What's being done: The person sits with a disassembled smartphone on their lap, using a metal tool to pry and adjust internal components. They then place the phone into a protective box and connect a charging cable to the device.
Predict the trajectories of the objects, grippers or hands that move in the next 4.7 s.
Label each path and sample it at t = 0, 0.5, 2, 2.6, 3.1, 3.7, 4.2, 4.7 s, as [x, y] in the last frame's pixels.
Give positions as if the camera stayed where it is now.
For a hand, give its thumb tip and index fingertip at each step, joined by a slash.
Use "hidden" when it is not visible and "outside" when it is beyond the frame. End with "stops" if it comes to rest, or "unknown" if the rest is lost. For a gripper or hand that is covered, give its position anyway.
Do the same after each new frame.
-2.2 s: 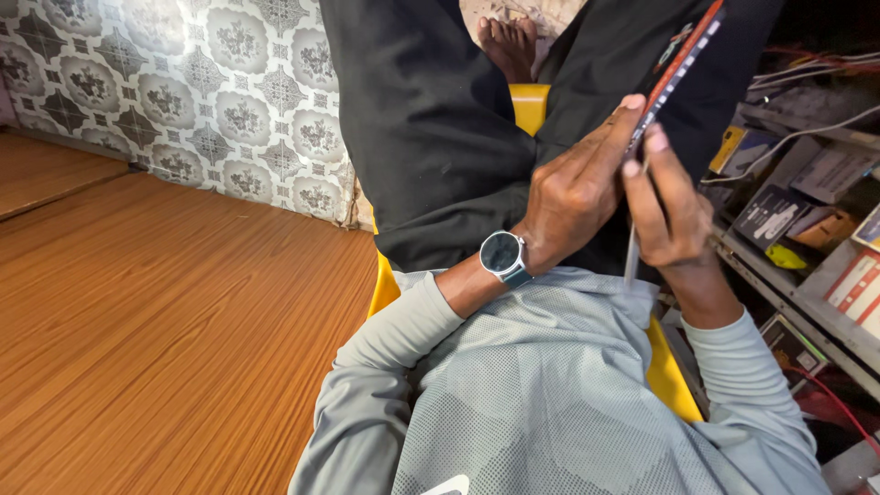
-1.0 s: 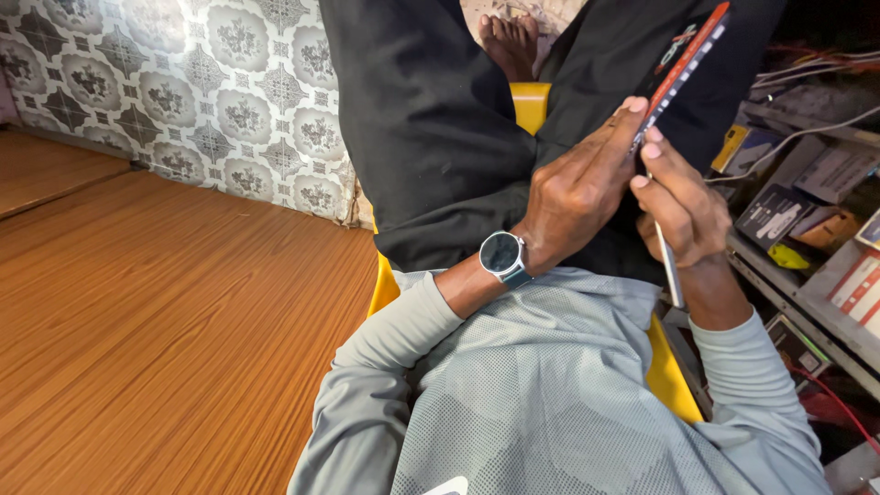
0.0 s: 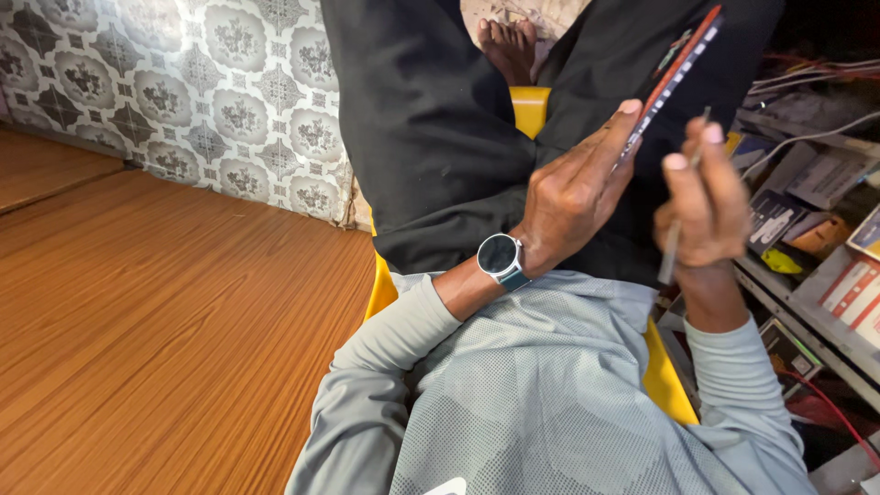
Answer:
disassembled smartphone: [665, 89] [647, 183] [621, 98] [614, 95] [626, 112] [618, 109] [624, 109] [627, 111]
metal pry tool: [682, 203] [829, 170] [812, 86] [784, 135] [793, 71] [790, 142] [738, 197] [788, 193]
left hand: [630, 146]/[627, 100] [622, 173]/[652, 137] [618, 94]/[632, 52] [619, 96]/[606, 38] [621, 110]/[640, 56] [616, 105]/[629, 58] [614, 105]/[637, 51] [619, 106]/[641, 50]
right hand: [675, 166]/[672, 152] [782, 147]/[804, 104] [743, 71]/[715, 80] [718, 94]/[703, 90] [748, 68]/[711, 90] [704, 107]/[687, 100] [676, 142]/[676, 124] [727, 143]/[710, 117]

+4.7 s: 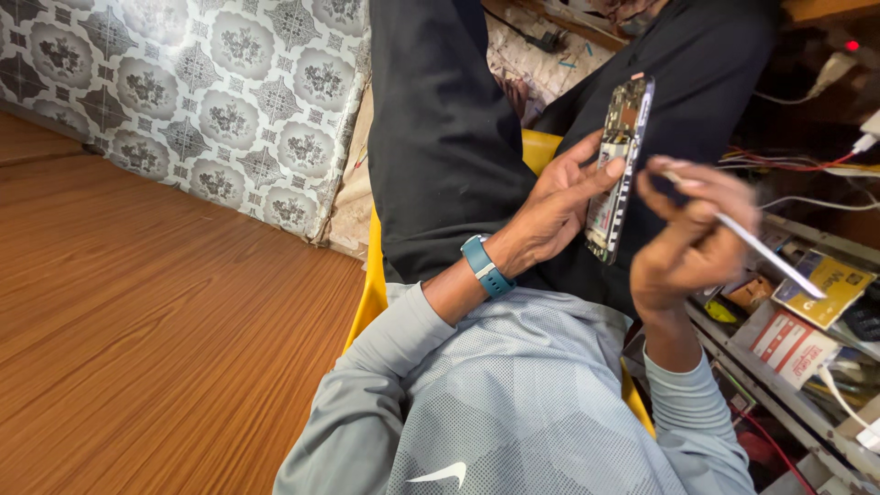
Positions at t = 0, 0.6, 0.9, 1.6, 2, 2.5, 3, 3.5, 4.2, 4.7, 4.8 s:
disassembled smartphone: [619, 169] [635, 165] [645, 166] [644, 182] [631, 182] [524, 128] [578, 145] [642, 223] [616, 224] [604, 218] [604, 218]
metal pry tool: [745, 235] hidden hidden hidden hidden hidden outside hidden hidden hidden hidden
orange and white protective box: hidden hidden hidden hidden hidden hidden hidden [674, 179] [619, 188] [600, 189] [600, 192]
left hand: [617, 163]/[630, 126] [619, 168]/[616, 123] [629, 174]/[620, 123] [630, 198]/[618, 146] [619, 194]/[606, 147] [518, 121]/[518, 70] [556, 100]/[595, 63] [624, 206]/[634, 171] [585, 215]/[583, 172] [586, 202]/[575, 167] [583, 203]/[577, 169]

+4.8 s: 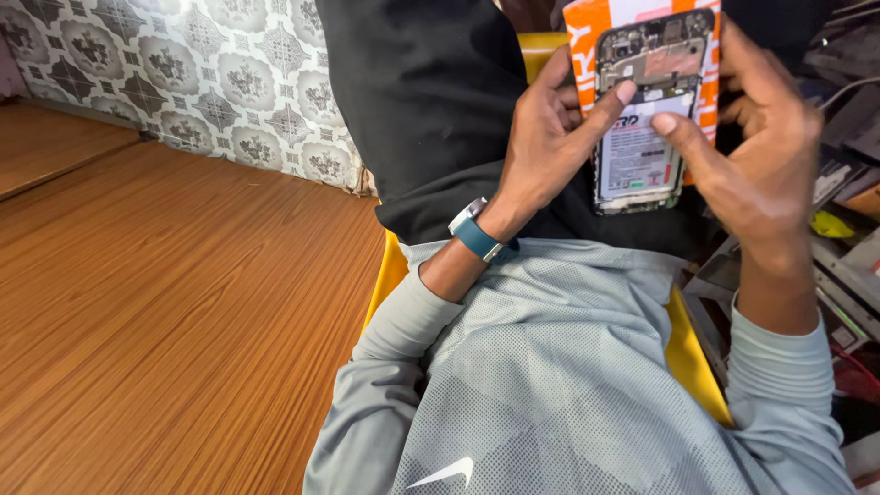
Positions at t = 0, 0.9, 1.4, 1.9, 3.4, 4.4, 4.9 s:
disassembled smartphone: [650, 113] [653, 100] [646, 101] [655, 114] [643, 120] [733, 114] outside
orange and white protective box: [643, 76] [620, 74] [612, 75] [625, 86] [627, 71] [727, 65] outside
left hand: [621, 95]/[613, 46] [620, 101]/[598, 64] [617, 94]/[597, 67] [631, 107]/[605, 68] [645, 110]/[588, 53] [711, 96]/[713, 48] outside
right hand: [658, 112]/[710, 17] [621, 164]/[716, 83] [617, 169]/[730, 66] [684, 112]/[724, 42] [664, 84]/[668, 71] [767, 96]/[766, 89] outside

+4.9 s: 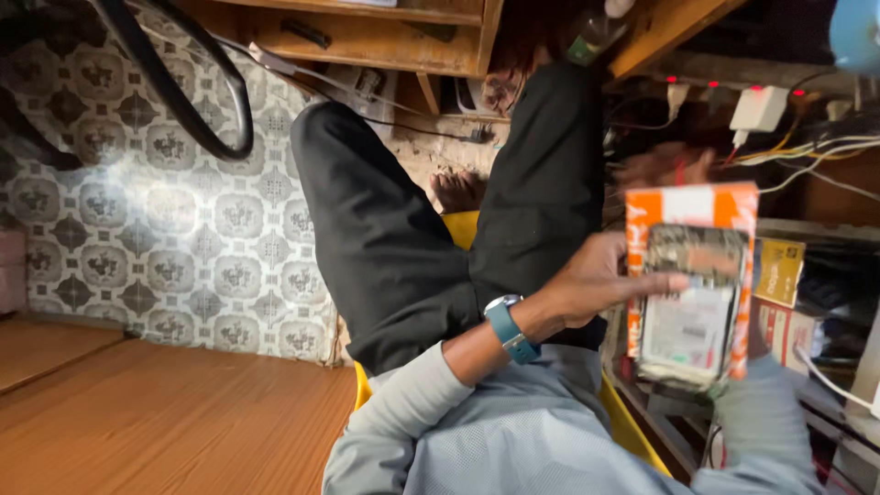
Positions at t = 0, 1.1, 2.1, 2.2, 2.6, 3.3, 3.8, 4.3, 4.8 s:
disassembled smartphone: [690, 308] [495, 199] [481, 207] [478, 209] [439, 223] [451, 192] [475, 210] [499, 199] [553, 191]
orange and white protective box: [690, 275] [481, 192] [468, 199] [464, 199] [433, 207] [439, 180] [476, 193] [489, 193] [452, 191]
red charging cable: hidden [597, 283] [555, 277] [554, 279] [538, 332] stops
left hand: [677, 280]/[680, 266] [475, 209]/[466, 184] [464, 216]/[460, 193] [463, 216]/[458, 190] [426, 228]/[418, 204] [446, 204]/[435, 173] [471, 219]/[461, 186] [517, 248]/[483, 191] [450, 223]/[427, 185]
right hand: [685, 180]/[671, 178] [656, 241]/[652, 209] [567, 243]/[569, 231] [563, 247]/[563, 234] [666, 129]/[676, 116] [640, 77]/[667, 47] [515, 241]/[523, 194] [508, 286]/[516, 218] [561, 238]/[556, 193]

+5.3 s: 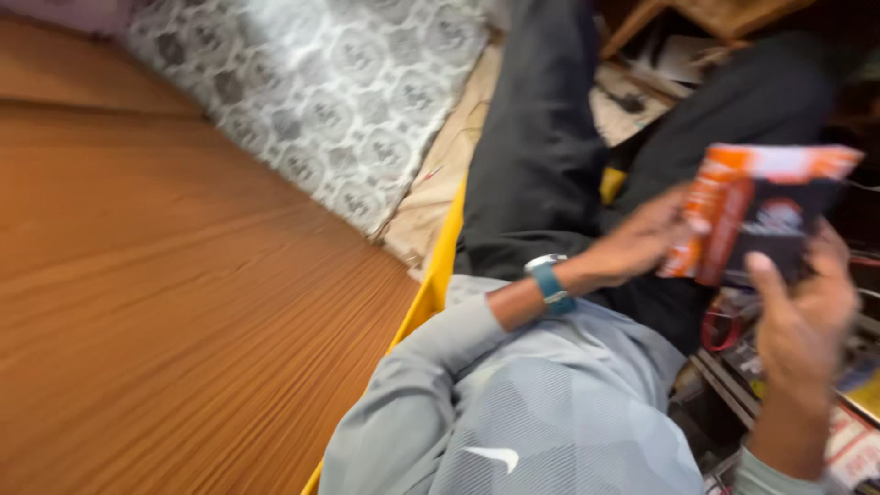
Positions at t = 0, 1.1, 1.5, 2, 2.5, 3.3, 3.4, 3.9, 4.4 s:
disassembled smartphone: [763, 231] [732, 210] [762, 219] [731, 226] [719, 222] [718, 220] [715, 214] [733, 216] [853, 326]
orange and white protective box: [749, 199] [709, 200] [723, 217] [775, 204] [759, 202] [754, 202] [754, 196] [789, 192] outside
left hand: [725, 217]/[743, 186] [694, 157]/[723, 154] [734, 192]/[739, 117] [736, 214]/[752, 136] [730, 213]/[742, 132] [731, 209]/[738, 133] [733, 203]/[737, 127] [754, 205]/[743, 120] [790, 317]/[872, 202]
right hand: [752, 266]/[782, 239] [733, 239]/[743, 217] [774, 243]/[751, 216] [723, 262]/[749, 251] [704, 251]/[730, 236] [706, 248]/[732, 230] [709, 248]/[735, 229] [744, 261]/[778, 238] [862, 304]/outside

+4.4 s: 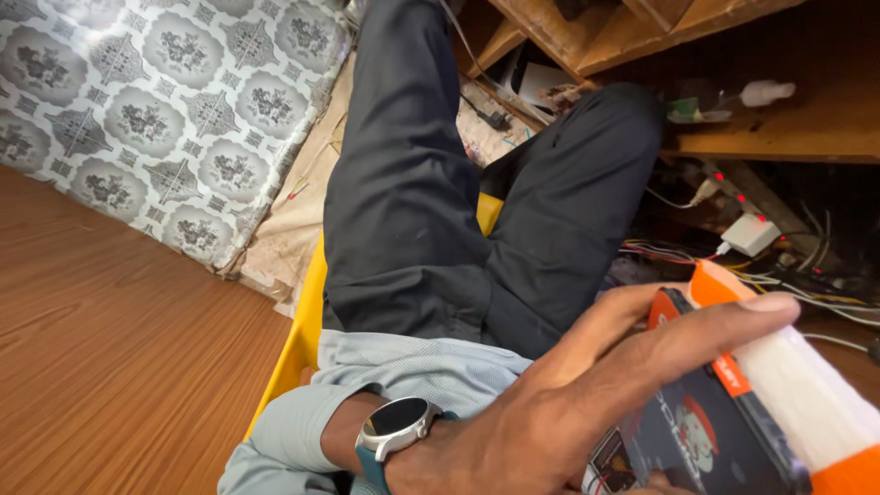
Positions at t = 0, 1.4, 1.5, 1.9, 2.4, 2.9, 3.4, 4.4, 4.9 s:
disassembled smartphone: [701, 412] [567, 204] [567, 205] [563, 208] stops
orange and white protective box: [797, 385] [584, 196] [582, 198] [576, 199] stops
left hand: [683, 493]/[720, 319] [543, 160]/[551, 97] [543, 160]/[549, 96] [548, 165]/[560, 107] [549, 167]/[559, 105] [549, 167]/[560, 109] [547, 165]/[556, 110] [510, 133]/[536, 132] [527, 146]/[551, 129]
right hand: [690, 356]/[751, 352] [575, 217]/[600, 184] [572, 215]/[597, 183] [569, 213]/[593, 178] [571, 213]/[594, 177] [571, 213]/[594, 177] [571, 214]/[594, 178] [564, 215]/[583, 178] [567, 215]/[587, 177]

